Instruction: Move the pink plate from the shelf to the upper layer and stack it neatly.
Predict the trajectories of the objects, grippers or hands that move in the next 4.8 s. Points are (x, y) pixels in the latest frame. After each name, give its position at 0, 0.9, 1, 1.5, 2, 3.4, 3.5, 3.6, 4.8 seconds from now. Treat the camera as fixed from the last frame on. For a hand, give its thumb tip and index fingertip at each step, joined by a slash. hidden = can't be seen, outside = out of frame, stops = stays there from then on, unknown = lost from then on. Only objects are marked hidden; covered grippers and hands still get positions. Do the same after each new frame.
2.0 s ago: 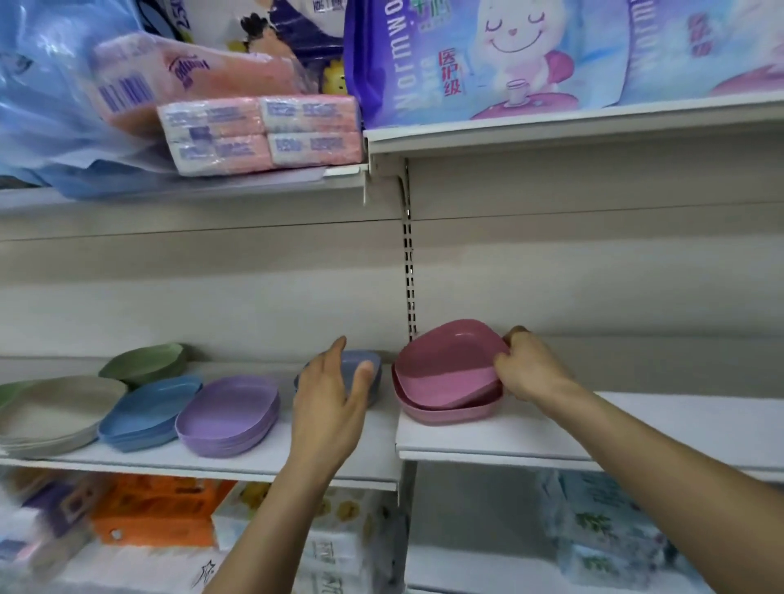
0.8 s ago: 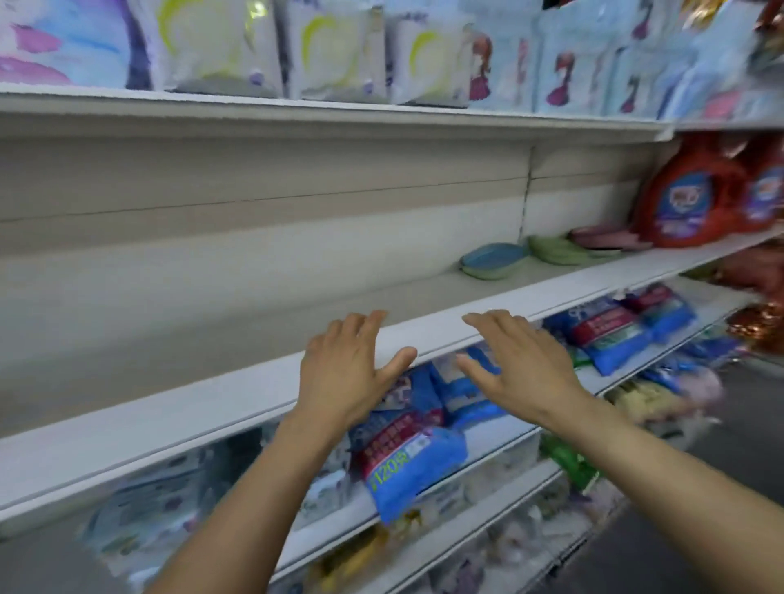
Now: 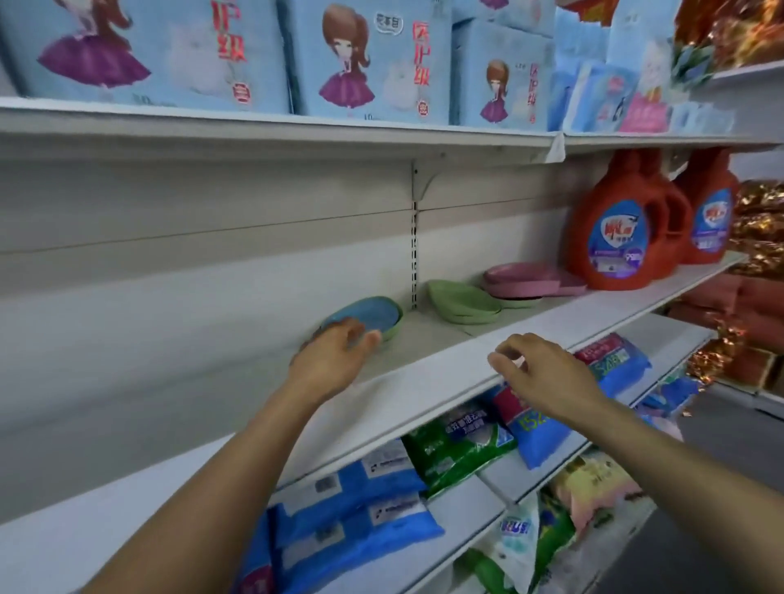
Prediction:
pink square plate: (521, 273) (521, 273) (522, 272) (513, 292) (432, 318) hidden hidden hidden hidden
green square plate: (463, 298) (463, 298) (459, 301) (444, 293) (351, 362) hidden hidden hidden hidden
left hand: (375, 329)/(366, 327) (442, 287)/(425, 297) (433, 298)/(427, 307) (414, 301)/(419, 302) (318, 414)/(309, 396) unknown
right hand: (492, 353)/(497, 362) (547, 271)/(552, 296) (543, 281)/(546, 301) (550, 300)/(550, 303) (468, 318)/(468, 322) unknown

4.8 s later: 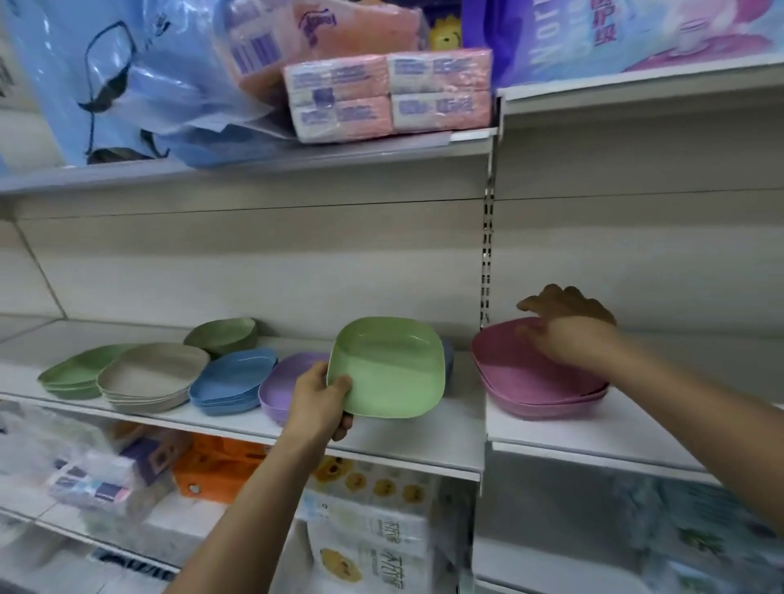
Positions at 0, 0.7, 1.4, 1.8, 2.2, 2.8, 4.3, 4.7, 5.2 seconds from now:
green square plate: (387, 366) (237, 365) (79, 344) (106, 363) (85, 367) stops
left hand: (341, 379)/(349, 373) (185, 371)/(196, 369) (27, 352)/(38, 352) (56, 357)/(67, 359) (68, 340)/(78, 321) (325, 500)/(349, 405) unknown
right hand: (518, 320)/(517, 299) (328, 350)/(329, 325) (173, 356)/(185, 343) (158, 345)/(172, 335) (149, 345)/(176, 313) (430, 592)/(508, 520) unknown

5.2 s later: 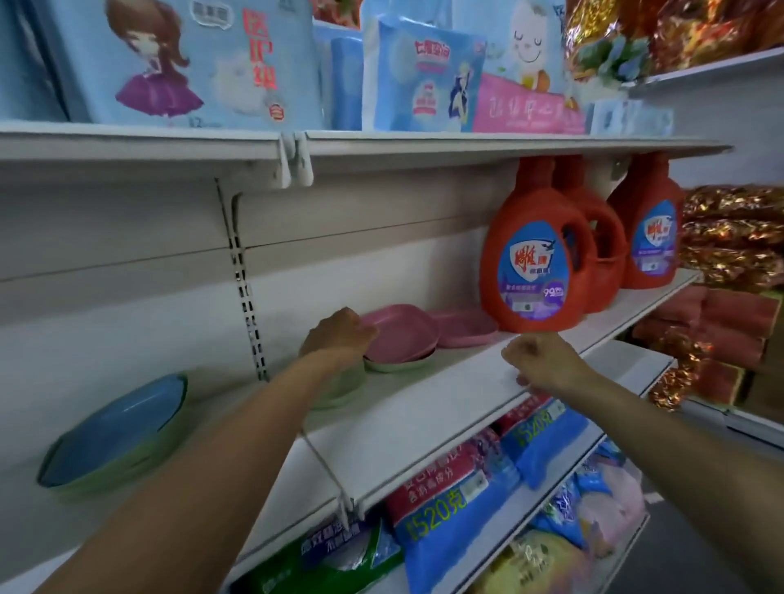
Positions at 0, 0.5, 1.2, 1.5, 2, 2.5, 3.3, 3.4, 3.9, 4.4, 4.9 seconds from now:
pink square plate: (398, 333) (396, 339) (338, 353) (241, 526) hidden hidden hidden hidden hidden hidden hidden
pink square plate: (464, 327) (461, 325) (454, 319) (394, 384) outside hidden hidden hidden hidden hidden hidden
left hand: (375, 328)/(363, 331) (364, 340)/(346, 334) (277, 350)/(285, 340) (135, 536)/(158, 534) unknown
right hand: (504, 352)/(508, 362) (492, 332)/(494, 344) (500, 324)/(489, 326) (445, 380)/(436, 389) outside unknown

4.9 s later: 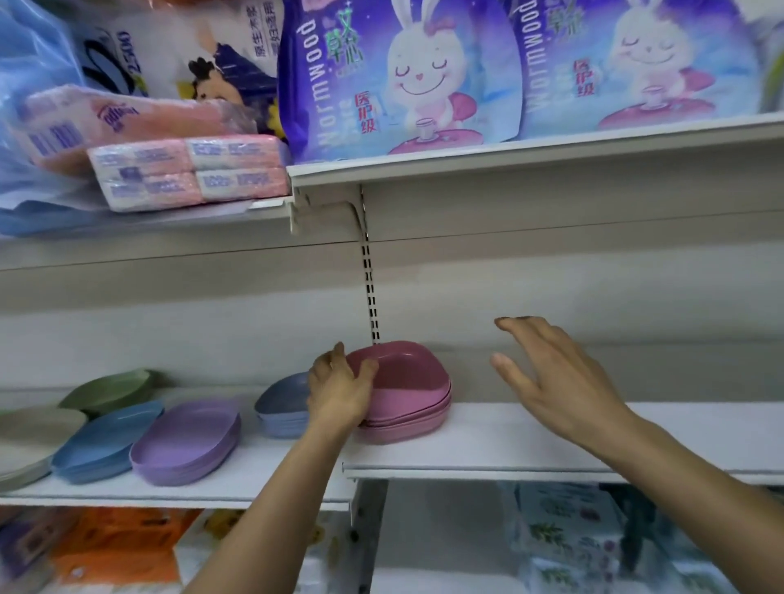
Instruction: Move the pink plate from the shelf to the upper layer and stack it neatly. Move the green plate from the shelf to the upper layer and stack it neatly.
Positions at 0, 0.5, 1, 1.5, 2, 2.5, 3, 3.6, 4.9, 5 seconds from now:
light green plate: outside outside outside outside outside outside outside outside (181, 583) (119, 574)
light green plate: hidden hidden outside outside outside outside outside outside (291, 444) (240, 438)
left hand: (368, 357)/(338, 341) (589, 394)/(537, 335) outside outside outside outside outside outside outside outside
right hand: (495, 353)/(495, 314) (716, 404)/(713, 361) outside outside outside outside outside outside (360, 432)/(337, 432) (306, 430)/(287, 432)

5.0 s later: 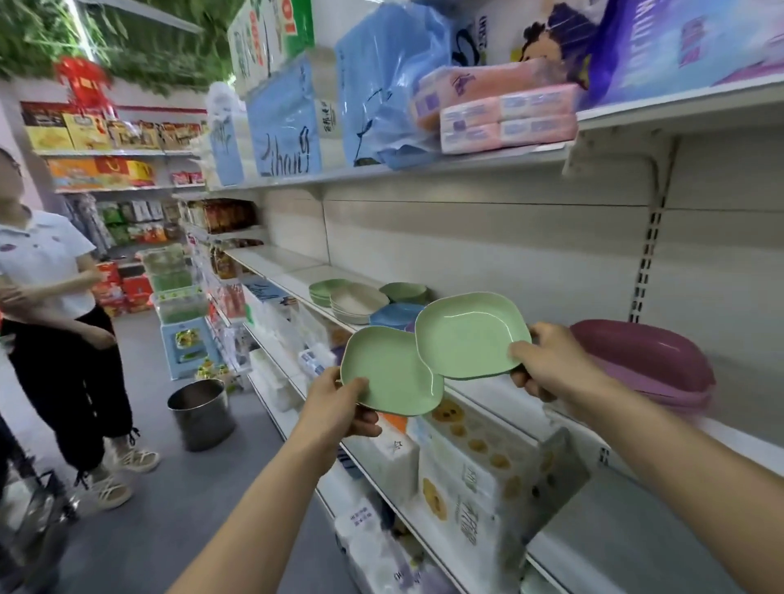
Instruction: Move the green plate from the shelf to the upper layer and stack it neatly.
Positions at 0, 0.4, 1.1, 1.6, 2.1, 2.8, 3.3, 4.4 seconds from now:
light green plate: (391, 370) (336, 307) (343, 264) (375, 264) (397, 272) (410, 291) stops
light green plate: (473, 334) (414, 286) (397, 274) (390, 279) (390, 279) hidden hidden hidden
left hand: (361, 383)/(366, 382) (311, 309)/(315, 308) (323, 259)/(323, 250) (352, 253)/(356, 249) (373, 261)/(376, 257) (381, 264)/(388, 251) (400, 288)/(421, 260) unknown
right hand: (523, 352)/(507, 347) (439, 309)/(432, 307) (421, 287)/(415, 288) (416, 276)/(423, 281) (404, 287)/(412, 285) (396, 257)/(416, 247) (422, 300)/(460, 286) unknown

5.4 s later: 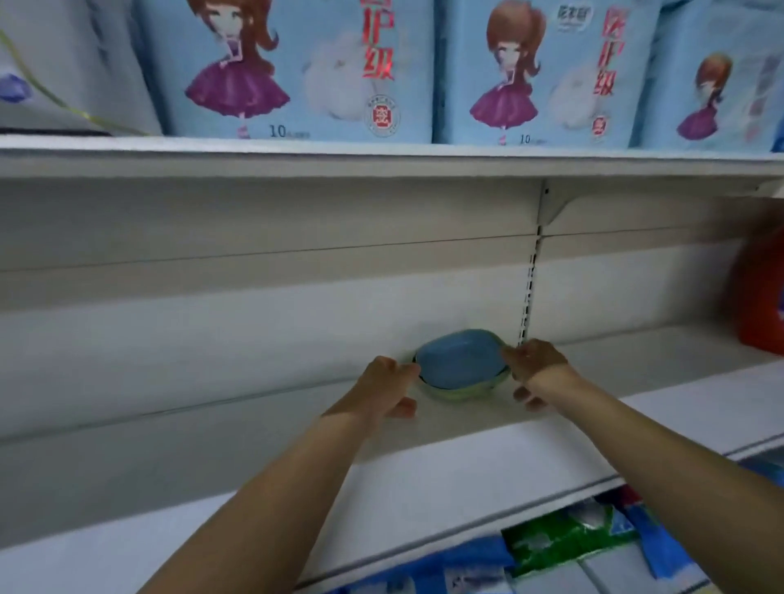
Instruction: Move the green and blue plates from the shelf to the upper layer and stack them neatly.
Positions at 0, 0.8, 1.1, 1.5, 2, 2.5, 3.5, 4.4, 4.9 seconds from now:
blue square plate: (461, 359) (400, 384) (365, 408) (352, 438) (349, 439) (256, 384) hidden hidden hidden
light green plate: (458, 393) (366, 417) (286, 428) (234, 444) (178, 454) (21, 514) hidden hidden hidden
green square plate: (462, 387) (407, 417) (369, 455) (354, 499) (338, 502) (338, 502) hidden hidden hidden
left hand: (419, 365)/(407, 371) (340, 389)/(348, 391) (244, 407)/(254, 408) (171, 429)/(174, 416) (96, 463)/(113, 443) outside unknown
right hand: (503, 347)/(510, 362) (448, 389)/(452, 395) (410, 395)/(422, 410) (388, 419)/(397, 408) (391, 398)/(393, 394) (309, 404)/(300, 397) unknown

